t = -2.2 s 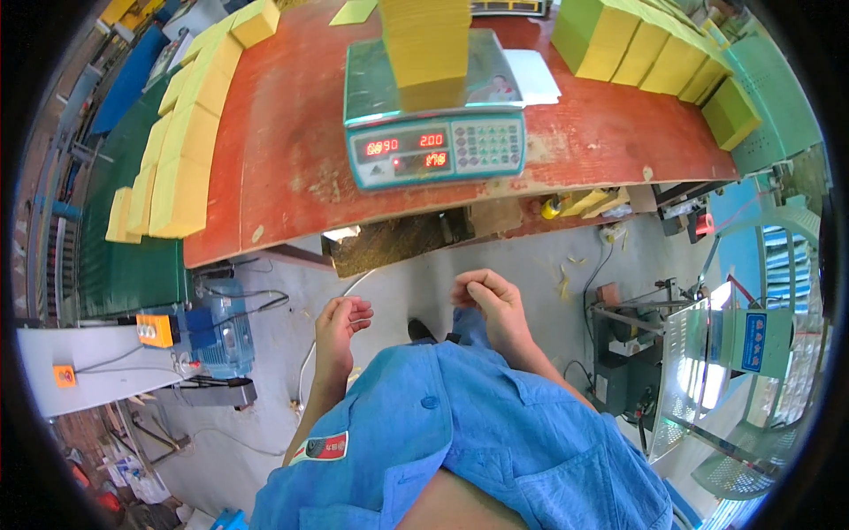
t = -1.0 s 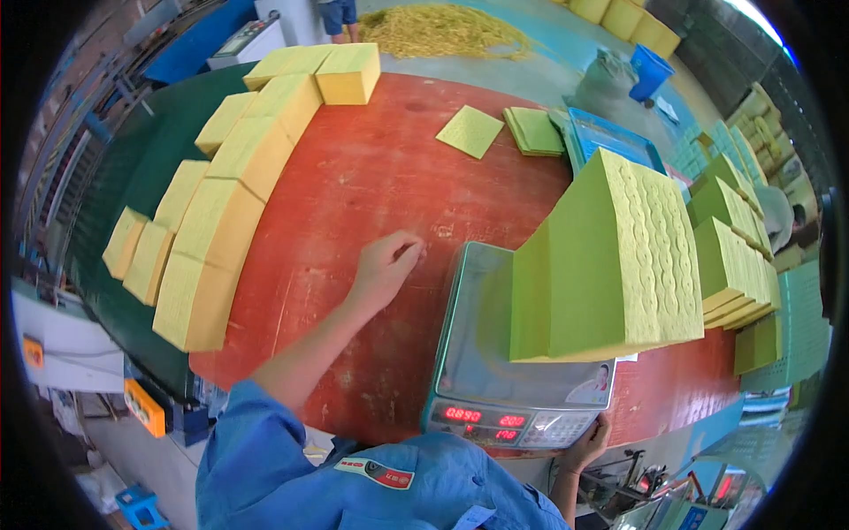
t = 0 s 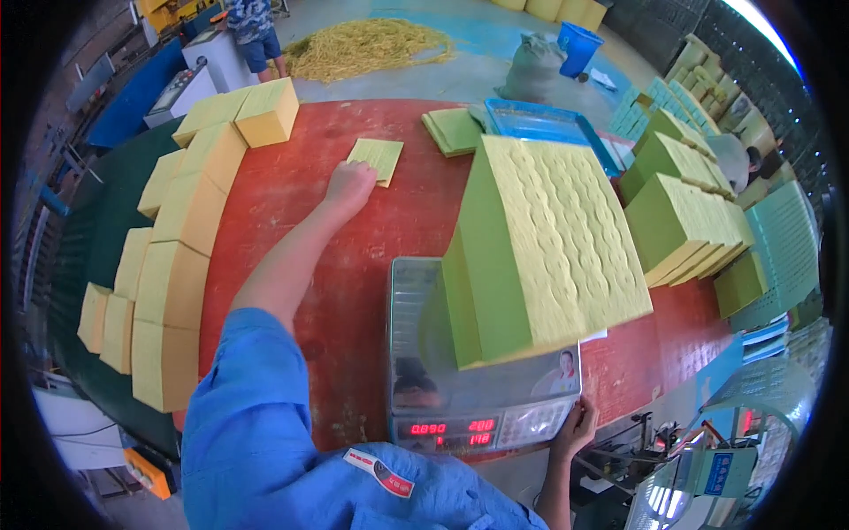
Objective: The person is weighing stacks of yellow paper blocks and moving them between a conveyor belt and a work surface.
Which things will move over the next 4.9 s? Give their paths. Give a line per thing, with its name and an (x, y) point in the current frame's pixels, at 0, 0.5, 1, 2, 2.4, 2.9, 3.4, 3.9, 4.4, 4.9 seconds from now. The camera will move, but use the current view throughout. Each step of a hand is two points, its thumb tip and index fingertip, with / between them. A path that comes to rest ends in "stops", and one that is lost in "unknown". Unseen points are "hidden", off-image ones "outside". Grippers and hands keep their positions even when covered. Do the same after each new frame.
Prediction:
thin sheaf of yellow paper: (375, 160) (325, 404) (336, 415) (539, 274) (568, 198) (564, 212) (558, 216) (571, 232) hidden hidden
left hand: (363, 184)/(365, 184) (336, 437)/(335, 431) (311, 446)/(319, 443) (408, 313)/(415, 311) (511, 190)/(488, 219) (503, 210)/(486, 245) (487, 216)/(475, 249) (279, 392)/(293, 417) (236, 438)/(254, 456) (289, 379)/(310, 392)
right hand: (580, 407)/(583, 400) (582, 407)/(584, 395) (474, 483)/(465, 473) (587, 356)/(606, 297) (620, 222)/(615, 188) (611, 237)/(604, 213) (609, 246)/(604, 220) (644, 314)/(640, 295) (591, 410)/(585, 395) (621, 379)/(616, 367)

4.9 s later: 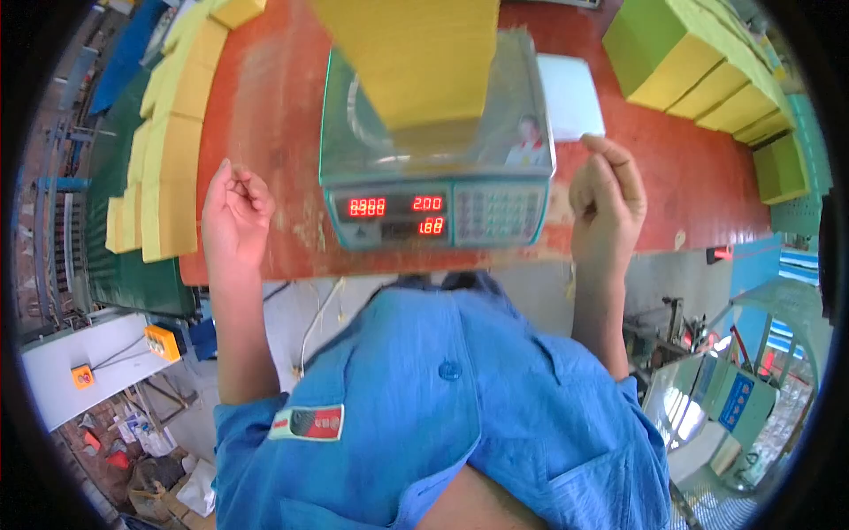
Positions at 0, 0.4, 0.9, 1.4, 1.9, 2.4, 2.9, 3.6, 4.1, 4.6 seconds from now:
tall stack of yellow paper: (418, 60) (405, 5) (435, 73) (487, 67) (627, 152) (729, 180) (783, 203) (771, 172) stops
left hand: (223, 160)/(241, 170) outside (341, 9)/(372, 26) (412, 4)/(433, 31) (609, 96)/(606, 115) (744, 164)/(725, 142) (758, 226)/(781, 205) (763, 172)/(790, 173) (768, 174)/(794, 178) (599, 250)/(606, 240)
right hand: (593, 158)/(584, 139) (490, 16)/(474, 17) (507, 50)/(478, 61) (529, 203)/(498, 198) (629, 237)/(610, 216) (733, 229)/(720, 220) (721, 257)/(723, 254) (730, 173)/(737, 167) (725, 161)/(734, 154) (723, 180)/(725, 171)

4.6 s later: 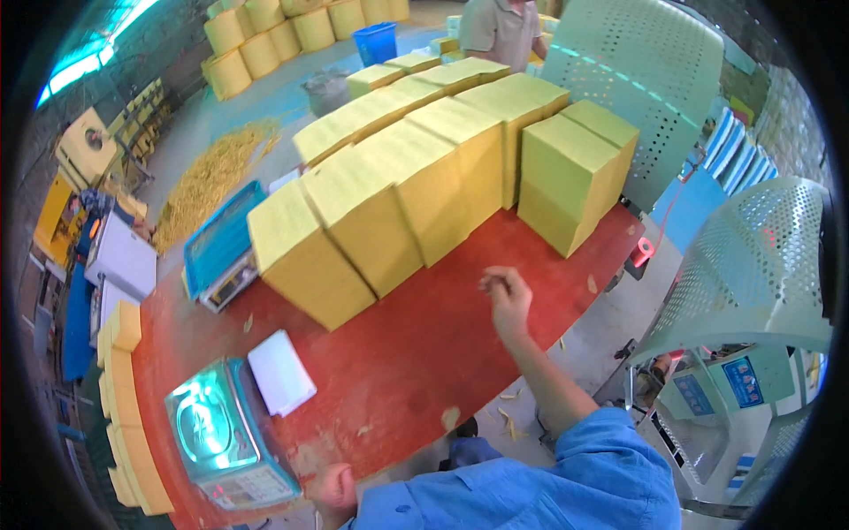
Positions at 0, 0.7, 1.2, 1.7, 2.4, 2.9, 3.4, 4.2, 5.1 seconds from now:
yellow paper block: (138, 501) (138, 501) (144, 502) (155, 486) (210, 525) (171, 446) (186, 409) (197, 415) (197, 415)
yellow paper block: (131, 451) (131, 451) (131, 451) (131, 451) (131, 451) (131, 451) (131, 451) (140, 445) (201, 492)
left hand: (350, 472)/(348, 464) outside (150, 514)/(143, 512) (152, 494)/(154, 489) outside/(176, 512) (179, 460)/(183, 442) (186, 428)/(204, 416) (128, 455)/(131, 460) (164, 470)/(155, 447)
right hand: (490, 282)/(484, 273) outside outside outside (232, 528)/(229, 523) (174, 471)/(161, 454) (161, 413)/(156, 396) (158, 495)/(145, 485) (189, 491)/(196, 476)

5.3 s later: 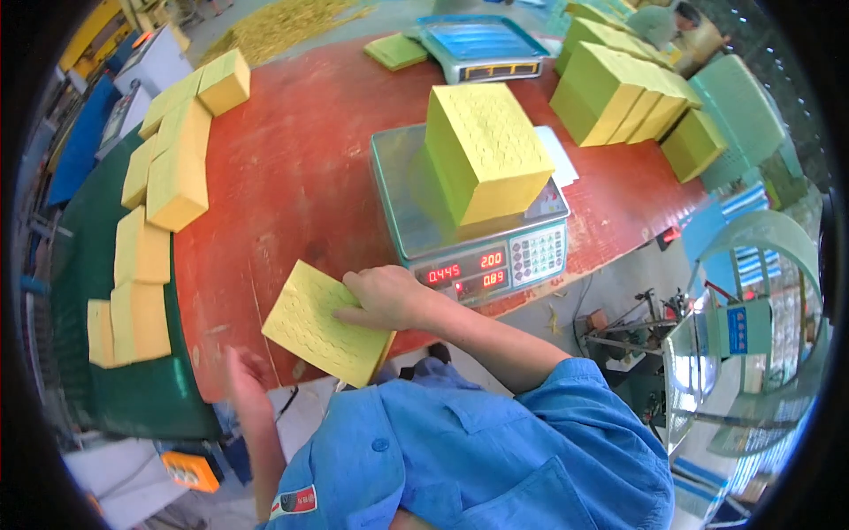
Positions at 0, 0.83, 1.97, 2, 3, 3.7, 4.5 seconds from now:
yellow paper block: (486, 151) (486, 151) (486, 151) (486, 151) (476, 198) (486, 193) (486, 193)
yellow paper block: (328, 323) (332, 379) (485, 93) (486, 94) (482, 111) (506, 148) (506, 148)
left hand: (238, 347)/(253, 342) (321, 415)/(319, 387) (486, 60)/(462, 79) (488, 60)/(462, 79) (425, 86)/(435, 92) (278, 326)/(294, 311) (301, 309)/(324, 297)
right hand: (342, 312)/(363, 292) (359, 369)/(366, 349) (521, 88)/(501, 93) (521, 89)/(500, 93) (536, 94)/(503, 94) (630, 246)/(611, 242) (631, 257)/(611, 255)

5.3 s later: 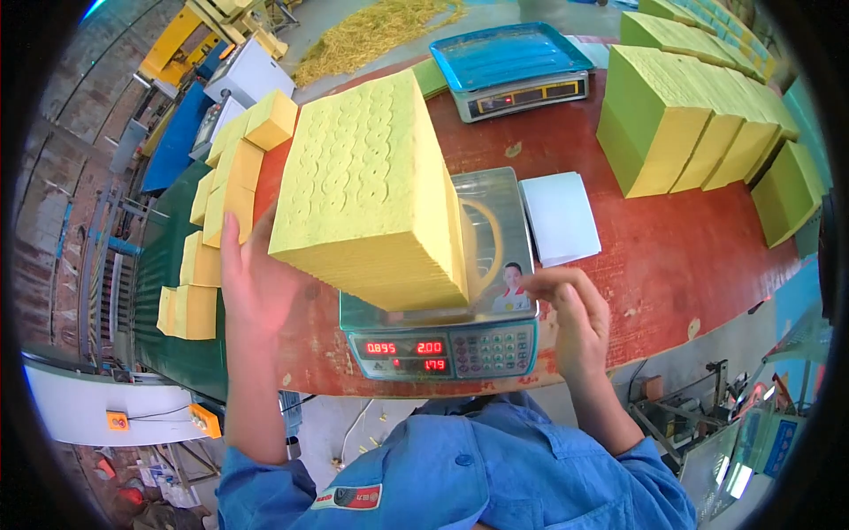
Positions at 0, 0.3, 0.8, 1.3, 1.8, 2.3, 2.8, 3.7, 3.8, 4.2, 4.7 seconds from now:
yellow paper block: (431, 272) (428, 276) (446, 336) (519, 301) (678, 296) (739, 246) (760, 231) (753, 207) stops
yellow paper block: (365, 185) (362, 188) (436, 222) (466, 231) (675, 248) (749, 186) (778, 178) stops
left hand: (230, 216)/(293, 197) (289, 158)/(335, 159) (345, 171)/(412, 180) (411, 198)/(451, 203) (687, 232)/(670, 235) (765, 181)/(749, 192) (784, 168)/(757, 170) (327, 392)/(355, 370) (301, 403)/(325, 383) (226, 406)/(240, 391) (213, 231)/(206, 232)
right hand: (564, 286)/(539, 278) (467, 216)/(457, 190) (518, 276)/(516, 232) (560, 312)/(542, 295) (695, 307)/(684, 287) (757, 243)/(751, 237) (752, 256)/(764, 245) (536, 333)/(523, 335) (476, 363)/(461, 367) (337, 403)/(327, 401) (345, 373)/(333, 366)

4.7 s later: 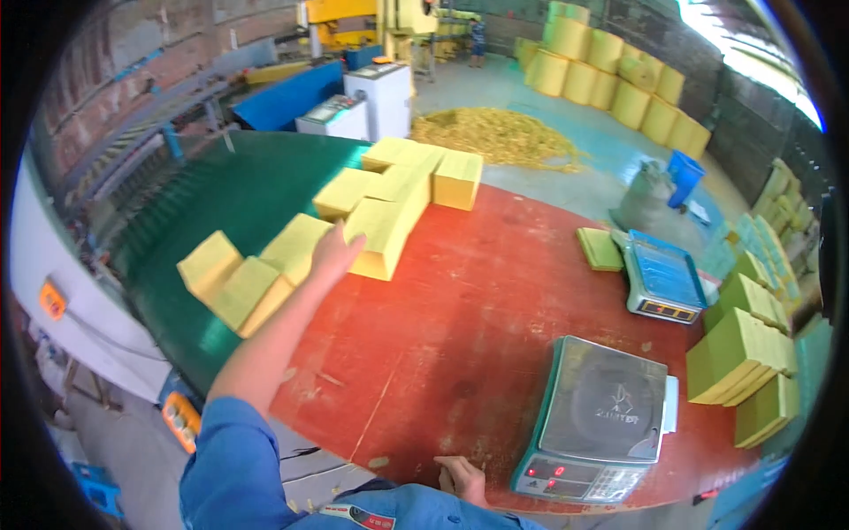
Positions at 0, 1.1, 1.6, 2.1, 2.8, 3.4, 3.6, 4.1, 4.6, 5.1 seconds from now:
yellow paper block: (375, 238) (404, 438) (447, 468) (642, 370) (634, 393) (643, 393) stops
yellow paper block: (402, 193) (402, 193) (402, 193) (402, 193) (402, 193) (406, 204) (403, 203) (444, 347) (406, 442) (378, 458)
left hand: (365, 239)/(344, 228) (406, 423)/(401, 391) (464, 460)/(468, 430) (622, 374)/(631, 373) (435, 364)/(454, 371) (410, 171)/(392, 168) (416, 177)/(398, 174) (465, 355)/(484, 312) (359, 467)/(334, 440) (357, 472)/(362, 453)
right hand: (445, 469)/(440, 460) (412, 506)/(402, 493) (516, 524)/(521, 496) (676, 396)/(682, 372) (625, 381)/(635, 345) (429, 434)/(428, 418) (427, 435)/(427, 416) (461, 426)/(465, 413) (439, 444)/(442, 425) (418, 477)/(428, 451)

